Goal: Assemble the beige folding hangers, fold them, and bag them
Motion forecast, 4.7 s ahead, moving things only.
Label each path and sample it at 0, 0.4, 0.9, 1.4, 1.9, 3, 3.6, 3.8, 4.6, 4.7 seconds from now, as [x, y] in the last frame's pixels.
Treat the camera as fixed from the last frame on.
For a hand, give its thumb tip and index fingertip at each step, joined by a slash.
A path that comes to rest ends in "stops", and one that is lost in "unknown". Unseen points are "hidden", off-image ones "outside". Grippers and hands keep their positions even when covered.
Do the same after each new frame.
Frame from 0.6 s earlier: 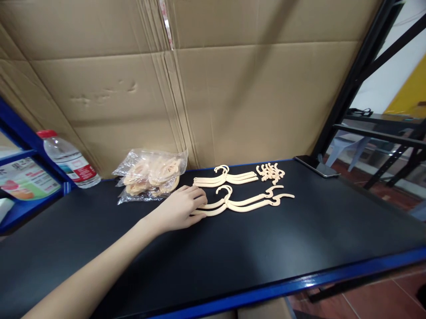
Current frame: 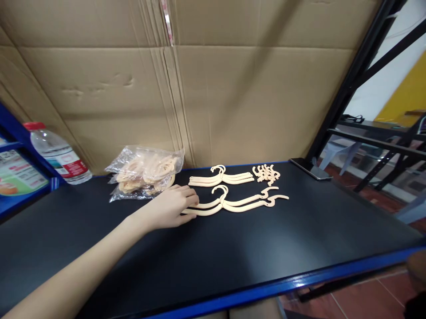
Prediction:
small beige hanger clip: hidden hidden hidden hidden hidden [264, 178] [264, 163] [264, 166] [266, 163] [267, 164]
left hand: [195, 212]/[196, 209] [190, 213]/[193, 208] [200, 209]/[203, 208] [198, 195]/[199, 194] [192, 189]/[196, 182] [196, 187]/[200, 185] [196, 187]/[196, 187] [195, 188]/[194, 189] stops

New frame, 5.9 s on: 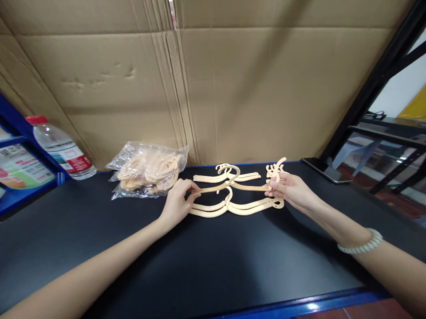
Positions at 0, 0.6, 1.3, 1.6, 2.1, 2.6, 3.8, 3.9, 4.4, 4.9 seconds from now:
beige folding hanger: [230, 183] [228, 178] [226, 191] [228, 213] [229, 211] stops
small beige hanger clip: [277, 172] [281, 169] [282, 177] [284, 202] [283, 206] [280, 203] [282, 204] [285, 208] [285, 211] hidden
left hand: [197, 191]/[198, 194] [201, 196]/[205, 193] [191, 202]/[189, 206] [189, 217]/[187, 223] [191, 214]/[189, 221] [192, 210]/[190, 215] [197, 220]/[202, 207] [194, 217]/[201, 207] [196, 217]/[195, 215] [197, 215]/[195, 214]
right hand: [267, 181]/[273, 183] [268, 179]/[275, 180] [287, 175]/[281, 174] [288, 202]/[288, 201] [286, 206]/[287, 204] [284, 204]/[286, 201] [278, 177]/[281, 180] [278, 178]/[280, 180] [280, 212]/[283, 205] [278, 208]/[278, 209]

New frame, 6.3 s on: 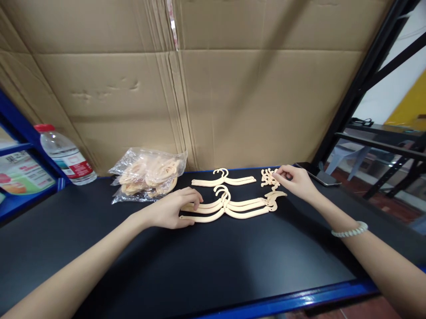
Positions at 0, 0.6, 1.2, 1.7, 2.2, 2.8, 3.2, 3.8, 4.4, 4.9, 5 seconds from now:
beige folding hanger: [224, 181] [224, 181] [224, 182] [224, 177] [225, 166] [218, 171] [215, 173] [218, 175] [220, 176] [222, 180] [222, 181]
left hand: [193, 221]/[195, 213] [197, 194]/[200, 187] [194, 190]/[197, 181] [194, 190]/[197, 182] [194, 186]/[194, 172] [193, 188]/[196, 189] [194, 190]/[196, 191] [195, 193]/[198, 192] stops
right hand: [274, 174]/[279, 181] [266, 180]/[265, 183] [255, 180]/[252, 181] [252, 182]/[252, 184] [254, 182]/[260, 182] [271, 170]/[270, 172] [264, 184]/[261, 184] [275, 163]/[272, 164] [265, 176]/[267, 170] [262, 177]/[262, 178] [262, 178]/[262, 179]

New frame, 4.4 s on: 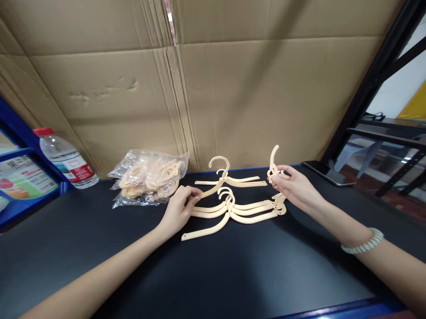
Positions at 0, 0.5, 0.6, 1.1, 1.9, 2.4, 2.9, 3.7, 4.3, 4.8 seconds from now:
beige folding hanger: [224, 178] [226, 183] [226, 185] [228, 186] [229, 188] [226, 185] [228, 186] [229, 183] [226, 180] [225, 190]
small beige hanger clip: [273, 162] [275, 168] [273, 170] [269, 173] [275, 175] [271, 171] [271, 174] [275, 168] stops
left hand: [198, 196]/[201, 197] [197, 197]/[201, 198] [198, 198]/[201, 199] [199, 198]/[202, 198] [198, 200]/[203, 200] [197, 198]/[201, 198] [198, 197]/[202, 198] [198, 198]/[204, 198] [199, 200]/[206, 202] [201, 209]/[201, 213]
right hand: [272, 178]/[274, 171] [269, 179]/[268, 180] [269, 180]/[269, 181] [267, 183]/[271, 187] [267, 184]/[274, 187] [266, 184]/[270, 187] [268, 186]/[274, 189] [267, 180]/[276, 182] [264, 184]/[275, 185] [273, 178]/[275, 177]

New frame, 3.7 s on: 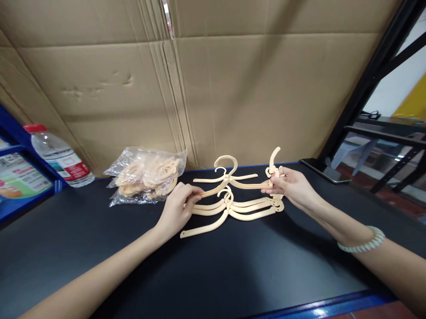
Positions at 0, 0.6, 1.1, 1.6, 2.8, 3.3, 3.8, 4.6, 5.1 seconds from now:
beige folding hanger: [228, 180] [225, 177] [223, 188] [228, 228] [228, 218] [229, 219] [229, 218] [228, 207] [227, 208]
small beige hanger clip: [280, 206] [280, 206] [280, 206] [280, 206] [288, 213] [289, 214] [282, 205] stops
small beige hanger clip: [273, 165] [273, 167] [272, 168] [292, 211] [294, 224] [295, 223] [294, 223] [295, 201] [284, 208]
left hand: [197, 195]/[202, 196] [197, 198]/[204, 199] [199, 207]/[200, 210] [189, 235]/[192, 242] [202, 233]/[199, 231] [202, 233]/[198, 232] [209, 237]/[210, 218] [205, 216]/[211, 199] [198, 207]/[203, 198]
right hand: [265, 178]/[274, 179] [262, 181]/[273, 182] [271, 175]/[273, 174] [301, 208]/[303, 214] unknown

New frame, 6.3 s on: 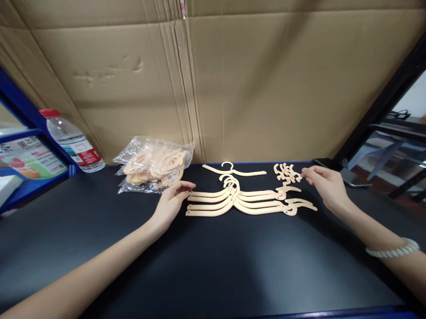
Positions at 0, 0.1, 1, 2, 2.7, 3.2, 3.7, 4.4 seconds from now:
beige folding hanger: [232, 171] [232, 171] [232, 171] [232, 171] [232, 171] [232, 170] [231, 184] [230, 191]
small beige hanger clip: hidden hidden hidden [290, 167] [295, 156] [298, 177] [304, 174] [288, 183]
left hand: [191, 191]/[195, 187] [191, 191]/[195, 187] [193, 194]/[197, 190] [192, 194]/[196, 190] [204, 182]/[210, 178] [216, 170]/[217, 172] [207, 198]/[209, 195] [210, 199]/[212, 198]
right hand: [302, 169]/[306, 179] [305, 167]/[307, 177] [310, 170]/[310, 176] [288, 168]/[296, 174] [283, 158]/[293, 161] [282, 181]/[281, 175] [287, 184]/[290, 180] [279, 193]/[283, 196]

